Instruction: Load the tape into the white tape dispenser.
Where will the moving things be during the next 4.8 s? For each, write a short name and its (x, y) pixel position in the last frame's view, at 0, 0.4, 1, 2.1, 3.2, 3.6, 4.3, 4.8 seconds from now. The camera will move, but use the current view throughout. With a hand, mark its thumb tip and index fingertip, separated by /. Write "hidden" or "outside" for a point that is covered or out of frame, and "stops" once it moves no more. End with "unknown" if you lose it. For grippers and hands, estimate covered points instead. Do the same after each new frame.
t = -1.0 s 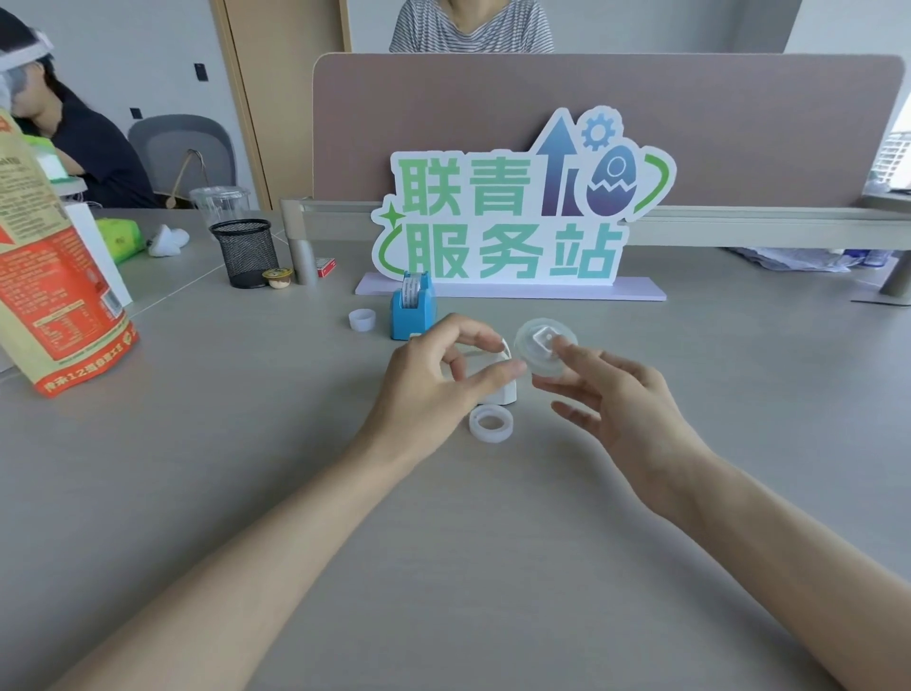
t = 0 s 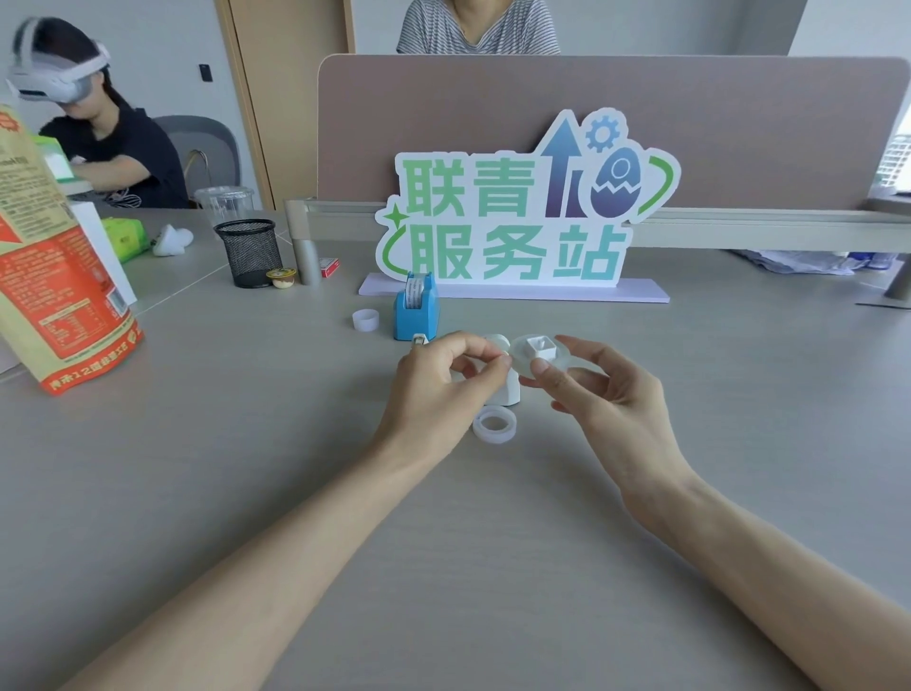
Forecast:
clear tape roll with white hub: (539, 355) (544, 355) (544, 363) (480, 332) (481, 348) stops
left hand: (501, 356)/(506, 363) (530, 363)/(524, 344) (502, 362)/(512, 370) (446, 319)/(448, 324) (457, 338)/(458, 339) (456, 335)/(457, 335) (438, 331)/(442, 334) (405, 323)/(414, 330)
right hand: (530, 357)/(543, 339) (531, 362)/(552, 342) (525, 375)/(563, 342) (500, 327)/(500, 326) (504, 345)/(484, 332) (507, 346)/(482, 331) (482, 363)/(475, 314) (477, 365)/(476, 322)

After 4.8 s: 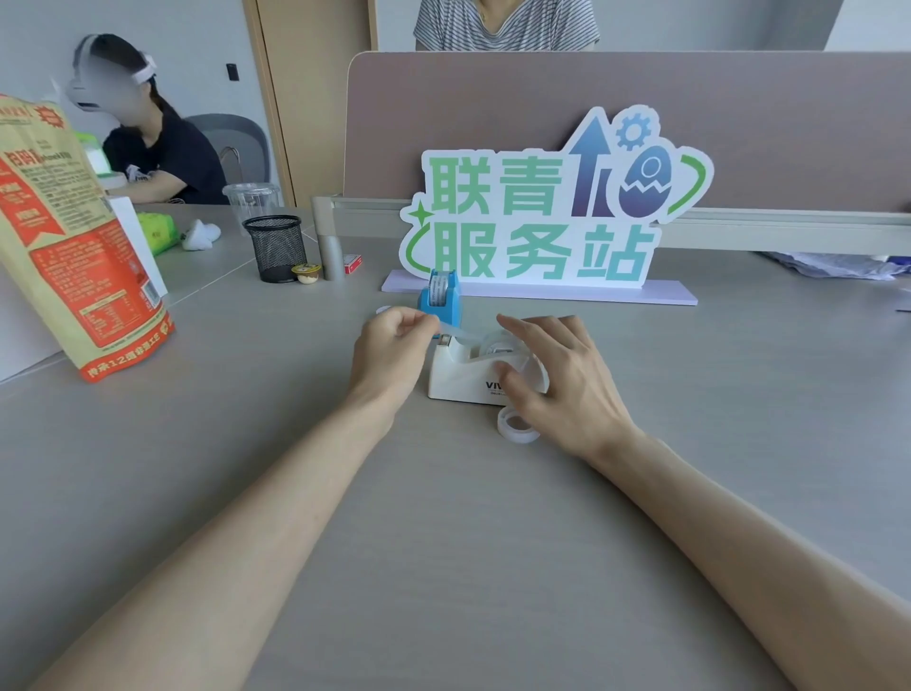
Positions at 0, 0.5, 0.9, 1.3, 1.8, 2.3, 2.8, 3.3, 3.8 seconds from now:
clear tape roll with white hub: (503, 350) (503, 352) (504, 353) (504, 351) (514, 347) (509, 336) (508, 305) stops
white tape dispenser: (487, 375) (487, 375) (487, 375) (486, 375) (498, 362) (510, 357) (508, 320) stops
small whitish tape ring: (518, 425) (518, 425) (518, 425) (518, 425) (518, 425) (518, 425) (518, 425) (518, 425) (563, 348)
left hand: (431, 320)/(439, 327) (406, 328)/(413, 325) (419, 350)/(422, 355) (425, 360)/(426, 358) (432, 365)/(442, 373) (502, 378)/(496, 375) (499, 333)/(481, 346) (483, 354)/(489, 337) (473, 356)/(492, 345)
right hand: (504, 364)/(503, 321) (509, 365)/(504, 327) (507, 365)/(504, 328) (508, 366)/(505, 327) (499, 364)/(529, 308) (519, 365)/(521, 338) (519, 328)/(528, 298) (531, 352)/(532, 337) (558, 353)/(562, 322)

